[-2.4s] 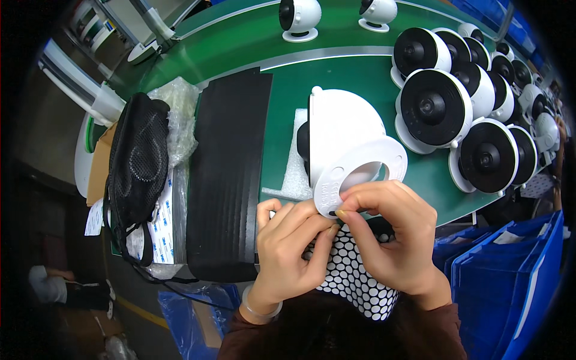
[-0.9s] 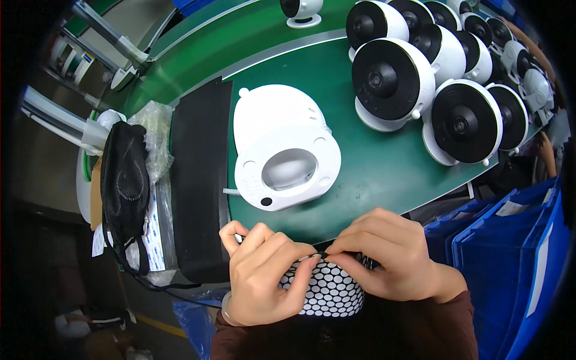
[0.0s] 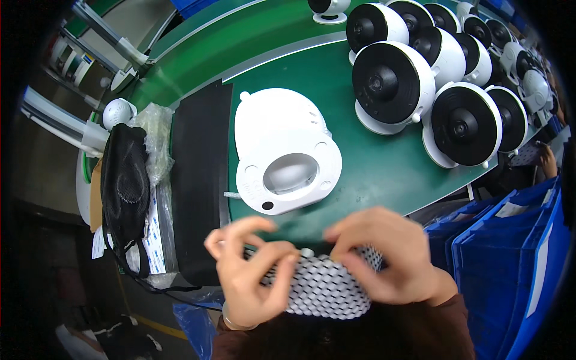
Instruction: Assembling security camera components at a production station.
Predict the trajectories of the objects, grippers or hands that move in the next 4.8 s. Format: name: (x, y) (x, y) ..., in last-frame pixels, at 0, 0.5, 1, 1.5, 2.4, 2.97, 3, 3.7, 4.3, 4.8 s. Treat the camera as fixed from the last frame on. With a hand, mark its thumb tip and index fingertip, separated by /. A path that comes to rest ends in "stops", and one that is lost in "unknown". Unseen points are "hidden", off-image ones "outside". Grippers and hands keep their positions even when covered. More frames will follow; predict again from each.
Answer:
black sheet of adhesive pads with white dots: (326, 284) (330, 268) (328, 268) (336, 277) (332, 284) (334, 263) (334, 260) (334, 260) (332, 280) (323, 285)
small black round pad: (327, 217) (328, 192) (327, 190) (325, 186) stops
small black round pad: hidden hidden hidden hidden (328, 252) (326, 159) (325, 160) (329, 156) (320, 151) (320, 151)
left hand: (287, 256)/(285, 253) (290, 232)/(286, 230) (289, 233)/(286, 230) (291, 262)/(292, 254) (310, 254)/(311, 253) (279, 232)/(275, 224) (281, 230)/(277, 223) (283, 229)/(280, 224) (288, 266)/(289, 255) (289, 260)/(292, 255)
right hand: (346, 246)/(346, 240) (339, 193)/(339, 184) (338, 189)/(342, 181) (340, 267)/(335, 244) (346, 253)/(348, 248) (337, 157)/(339, 146) (337, 157)/(339, 147) (339, 155)/(344, 139) (334, 259)/(327, 243) (330, 255)/(327, 248)

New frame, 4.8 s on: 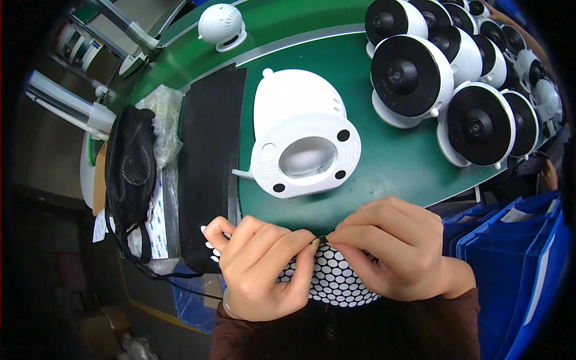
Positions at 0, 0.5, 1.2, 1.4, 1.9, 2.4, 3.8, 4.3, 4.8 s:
white round camera unit with black face: (303, 133) (303, 133) (295, 124) (294, 125) (297, 127) (240, 40) outside stops
white round camera unit with black face: (221, 24) (221, 24) (221, 24) (221, 24) (221, 24) (221, 24) outside (284, 126) (287, 129)
black sheet of adhesive pads with white dots: (335, 274) (325, 261) (327, 249) (327, 249) (332, 244) (320, 224) (326, 227) (343, 217) (320, 263)
small black round pad: (323, 239) (306, 207) (277, 151) (278, 151) (276, 149) hidden hidden hidden hidden
left hand: (301, 247)/(305, 242) (289, 228)/(288, 218) (295, 205)/(291, 197) (295, 205)/(291, 197) (294, 206)/(290, 198) (261, 215)/(259, 211) (264, 212)/(260, 208) (289, 209)/(286, 206) (279, 242)/(281, 237)
right hand: (343, 243)/(342, 235) (351, 224)/(351, 215) (307, 146)/(302, 139) (309, 147)/(304, 140) (295, 133)/(287, 102) (210, 21)/(215, 20) outside (312, 46)/(321, 59) (347, 248)/(332, 225)

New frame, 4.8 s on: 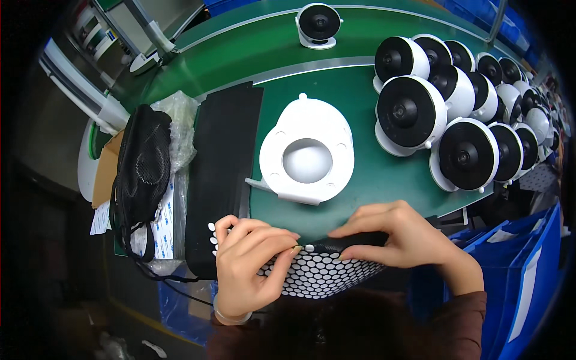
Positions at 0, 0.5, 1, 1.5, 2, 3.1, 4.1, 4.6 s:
white round camera unit with black face: (308, 149) (308, 149) (308, 149) (308, 149) (315, 150) (319, 152) stops
black sheet of adhesive pads with white dots: (324, 268) (339, 270) (336, 276) (328, 274) (331, 242) (336, 249) (336, 264) (336, 261)
small black round pad: hidden hidden hidden (328, 236) (315, 210) (293, 189) stops
left hand: (288, 248)/(291, 243) (307, 253)/(311, 248) (316, 251)/(317, 249) (313, 239)/(312, 240) (306, 225)/(306, 215) (309, 233)/(309, 224) (319, 247)/(322, 244) (319, 244)/(321, 241)
right hand: (348, 256)/(336, 235) (363, 251)/(355, 240) (341, 247)/(343, 239) (341, 240)/(341, 236) (335, 208)/(331, 196) (337, 177)/(343, 150) (352, 249)/(353, 239) (351, 244)/(351, 234)

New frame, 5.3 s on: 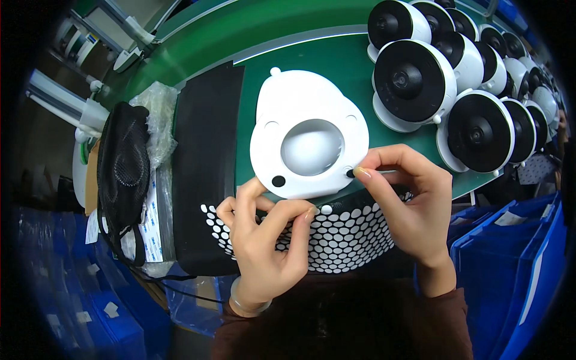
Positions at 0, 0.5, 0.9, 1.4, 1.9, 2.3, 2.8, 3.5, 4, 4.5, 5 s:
black sheet of adhesive pads with white dots: (340, 236) (341, 237) (333, 256) (340, 264) (347, 261) (346, 259) (336, 235) (339, 225) (324, 248) (345, 270) (344, 271)
small black round pad: (350, 174) (350, 175) (343, 164) stops
small black round pad: hidden hidden hidden hidden (346, 236) (344, 234) (346, 191) (345, 119) (341, 117) stops
left hand: (304, 218)/(306, 210) (306, 220)/(307, 211) (285, 249)/(289, 242) (326, 248)/(328, 243) (328, 241)/(334, 235) (327, 238)/(333, 232) (302, 226)/(304, 217) (298, 219)/(299, 210) (282, 239)/(286, 228) (316, 254)/(320, 246) (321, 240)/(326, 240)
right hand: (362, 175)/(362, 165) (357, 173)/(365, 169) (368, 200)/(364, 190) (362, 246)/(362, 234) (361, 239)/(364, 232) (362, 238)/(363, 229) (386, 192)/(390, 181) (354, 114)/(358, 109) (363, 222)/(354, 203) (356, 248)/(356, 236) (355, 242)/(357, 230)

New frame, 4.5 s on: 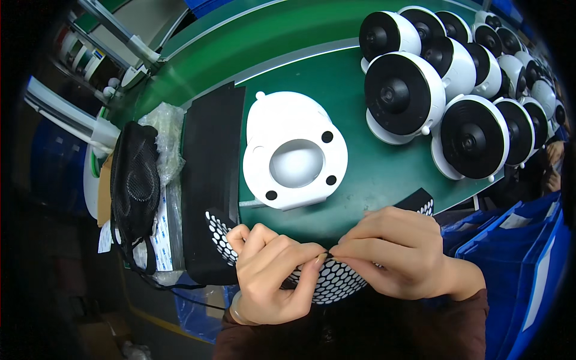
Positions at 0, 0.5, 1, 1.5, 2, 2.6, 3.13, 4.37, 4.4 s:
white round camera unit with black face: (295, 150) (295, 150) (295, 150) (295, 150) (293, 144) (292, 143) (295, 91) (251, 17) (251, 17)
black sheet of adhesive pads with white dots: (335, 277) (333, 278) (334, 277) (319, 238) (323, 237) (322, 238) (302, 227) (306, 267) (308, 268)
small black round pad: hidden (329, 247) (328, 245) (301, 204) (270, 157) (274, 157) hidden hidden hidden
left hand: (310, 262)/(312, 255) (314, 250)/(317, 249) (313, 245)/(315, 246) (287, 224)/(284, 216) (294, 210)/(294, 206) (298, 214)/(297, 208) (253, 226)/(251, 225) (265, 255)/(265, 253) (269, 259)/(269, 257)
right hand: (346, 257)/(343, 246) (345, 251)/(344, 241) (345, 243)/(343, 237) (324, 192)/(320, 183) (287, 152)/(288, 143) (291, 150)/(290, 144) (250, 43)/(265, 46) (387, 109)/(362, 23) (394, 130)/(380, 37)

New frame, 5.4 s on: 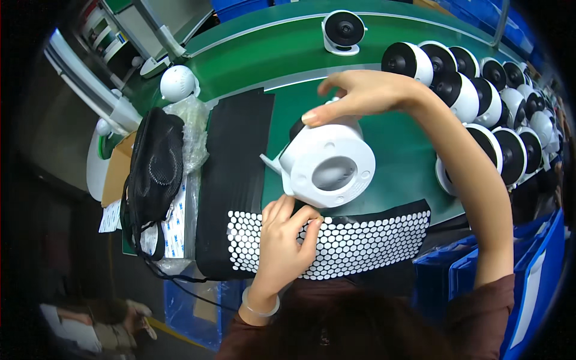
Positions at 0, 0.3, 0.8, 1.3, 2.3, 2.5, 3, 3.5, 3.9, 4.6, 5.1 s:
white round camera unit with black face: (328, 160) (333, 153) (329, 158) (329, 154) (329, 154) (329, 154) (329, 154) (334, 149) (335, 149) (328, 155) (328, 155)
black sheet of adhesive pads with white dots: (335, 243) (328, 243) (326, 249) (338, 263) (349, 266) (345, 267) (342, 251) (340, 243) (339, 243) (337, 261) (355, 259)
small black round pad: hidden hidden hidden hidden (348, 243) (345, 242) (331, 215) (316, 186) (316, 184) (303, 188) (303, 188)
left hand: (316, 224)/(313, 224) (307, 219)/(307, 218) (308, 222)/(306, 221) (307, 248)/(309, 247) (336, 242)/(337, 243) (333, 243)/(335, 244) (326, 232)/(327, 228) (327, 214)/(326, 209) (328, 214)/(327, 207) (314, 247)/(317, 239) (340, 241)/(342, 242)
right hand: (308, 123)/(325, 100) (363, 205)/(353, 93) (318, 159)/(302, 121) (348, 252)/(341, 227) (364, 244)/(364, 235) (359, 242)/(361, 233) (362, 227)/(362, 221) (333, 181)/(334, 174) (332, 180)/(334, 176) (357, 241)/(352, 228) (367, 242)/(368, 233)

